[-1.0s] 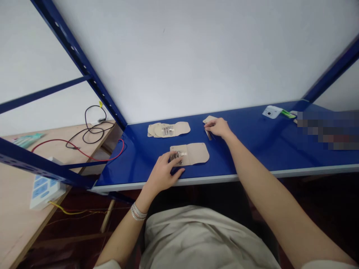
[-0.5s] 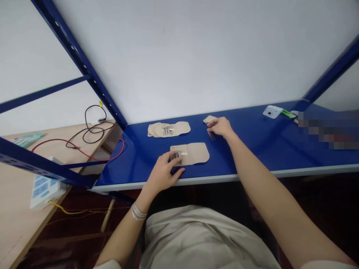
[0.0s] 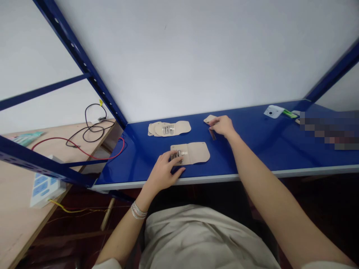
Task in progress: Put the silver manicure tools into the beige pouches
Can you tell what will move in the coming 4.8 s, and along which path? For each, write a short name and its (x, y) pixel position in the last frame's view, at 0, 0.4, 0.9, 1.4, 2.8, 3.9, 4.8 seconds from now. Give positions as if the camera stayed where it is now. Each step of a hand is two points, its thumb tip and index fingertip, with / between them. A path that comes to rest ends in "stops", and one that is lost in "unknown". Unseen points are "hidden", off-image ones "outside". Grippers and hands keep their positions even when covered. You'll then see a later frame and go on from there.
small silver nail clipper: (181, 155) (181, 155) (179, 156) (180, 156) (179, 156) (179, 155) (181, 145)
left hand: (182, 168)/(183, 158) (178, 163)/(176, 151) (178, 163)/(174, 152) (178, 163)/(174, 154) (177, 163)/(174, 157) stops
right hand: (211, 129)/(210, 125) (182, 146)/(182, 143) (180, 160)/(175, 150) (179, 159)/(175, 150) (178, 156)/(175, 150) (177, 155)/(174, 150) (179, 148)/(178, 142)

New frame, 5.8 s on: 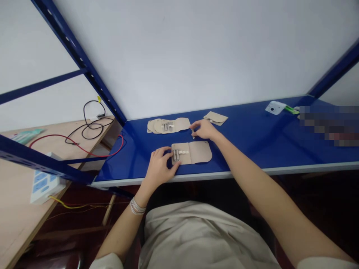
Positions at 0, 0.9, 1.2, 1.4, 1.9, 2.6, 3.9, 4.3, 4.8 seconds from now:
silver nail clipper: (177, 155) (176, 154) (179, 142) (184, 138) (191, 134) (192, 135) (192, 135) (192, 135) hidden
large silver nail clipper: (174, 155) (174, 155) (174, 155) (174, 155) (174, 155) (173, 155) (190, 134) (190, 135) hidden
right hand: (192, 135)/(190, 129) (177, 157)/(173, 149) (177, 149)/(177, 142) (182, 140)/(182, 135) (190, 134)/(188, 129) (174, 155)/(172, 149) (190, 135)/(187, 129) (190, 130)/(188, 126) (182, 157)/(176, 153)

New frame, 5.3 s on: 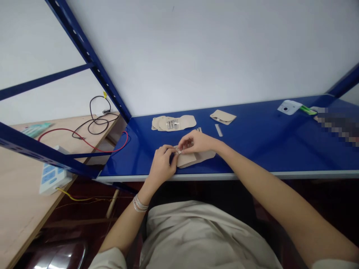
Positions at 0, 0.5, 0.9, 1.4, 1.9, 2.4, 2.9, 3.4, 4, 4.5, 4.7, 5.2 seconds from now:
beige pouch with elastic loops: (195, 157) (192, 157) (190, 157) (187, 158) (183, 160) (182, 160) (181, 158) (179, 159) stops
left hand: (177, 155)/(177, 153) (172, 151)/(173, 150) (172, 156)/(176, 145) (170, 153)/(174, 148) (169, 153)/(172, 149) (169, 152)/(172, 148) (167, 151)/(170, 148) (170, 152)/(172, 145) (170, 152)/(172, 147) stops
right hand: (184, 154)/(179, 151) (183, 149)/(179, 147) (182, 148)/(178, 146) (186, 155)/(180, 146) (188, 160)/(178, 147) (178, 152)/(177, 149) (179, 147)/(179, 146) (177, 147)/(178, 148) stops

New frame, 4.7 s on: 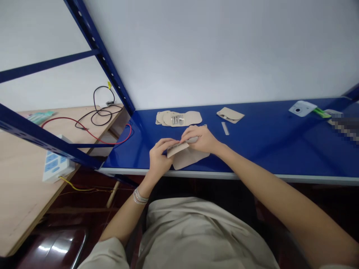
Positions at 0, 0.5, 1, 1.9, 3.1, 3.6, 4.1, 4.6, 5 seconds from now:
beige pouch with elastic loops: (187, 155) (187, 154) (187, 155) (186, 150) (183, 145) (183, 146) (184, 148) (185, 146) (181, 145)
left hand: (176, 148)/(180, 143) (176, 147)/(179, 144) (176, 148)/(179, 144) (163, 136)/(172, 145) (175, 143)/(175, 138) (176, 144)/(175, 136) (176, 145)/(175, 135) (178, 148)/(173, 134) (174, 145)/(166, 136)
right hand: (183, 143)/(181, 146) (182, 145)/(181, 146) (182, 145)/(181, 147) (185, 138)/(184, 140) (184, 135)/(181, 130) (184, 135)/(179, 130) (184, 135)/(179, 132) (186, 132)/(183, 129) (203, 121)/(205, 120)

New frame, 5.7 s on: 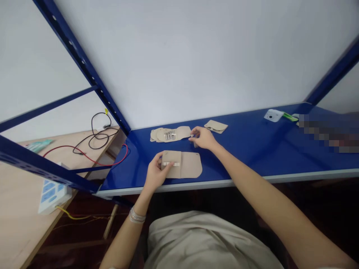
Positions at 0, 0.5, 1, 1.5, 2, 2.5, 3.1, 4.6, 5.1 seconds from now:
beige pouch with elastic loops: (182, 164) (180, 163) (183, 173) (183, 177) (183, 180) (178, 179) (181, 177) (179, 175) (178, 181)
large silver nail clipper: (192, 137) (180, 144) (174, 152) (171, 157) (170, 158) (168, 160) (169, 161) (169, 157) (167, 161)
left hand: (173, 163)/(168, 153) (171, 161)/(164, 151) (170, 160)/(172, 159) (169, 160)/(172, 160) (170, 160)/(172, 160) (167, 159)/(169, 161) (169, 160)/(170, 161) (166, 159)/(168, 160) (166, 159)/(169, 159)
right hand: (189, 139)/(191, 135) (182, 146)/(179, 142) (177, 149)/(175, 151) (174, 155)/(173, 157) (174, 156)/(170, 159) (173, 158)/(170, 159) (172, 158)/(170, 159) (175, 155)/(173, 155) (171, 160)/(170, 162)

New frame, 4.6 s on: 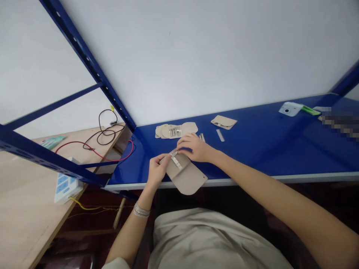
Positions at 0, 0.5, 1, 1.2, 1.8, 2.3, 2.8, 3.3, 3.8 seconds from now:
beige pouch with elastic loops: (185, 172) (184, 178) (184, 175) (183, 166) (183, 163) (185, 164) (189, 167) stops
silver nail clipper: (200, 137) (200, 137) (200, 137) (200, 137) (198, 139) (189, 144) (183, 153) (180, 154) (177, 156)
left hand: (171, 156)/(173, 157) (171, 155)/(174, 156) (170, 154)/(173, 156) (167, 152)/(170, 154) (169, 152)/(170, 152) stops
right hand: (180, 152)/(178, 152) (176, 157)/(175, 158) (179, 150)/(177, 144) (195, 135)/(196, 131) (195, 143)/(197, 135) (185, 143)/(189, 139) (182, 157)/(182, 151) (183, 158)/(181, 155) (182, 153)/(178, 151)

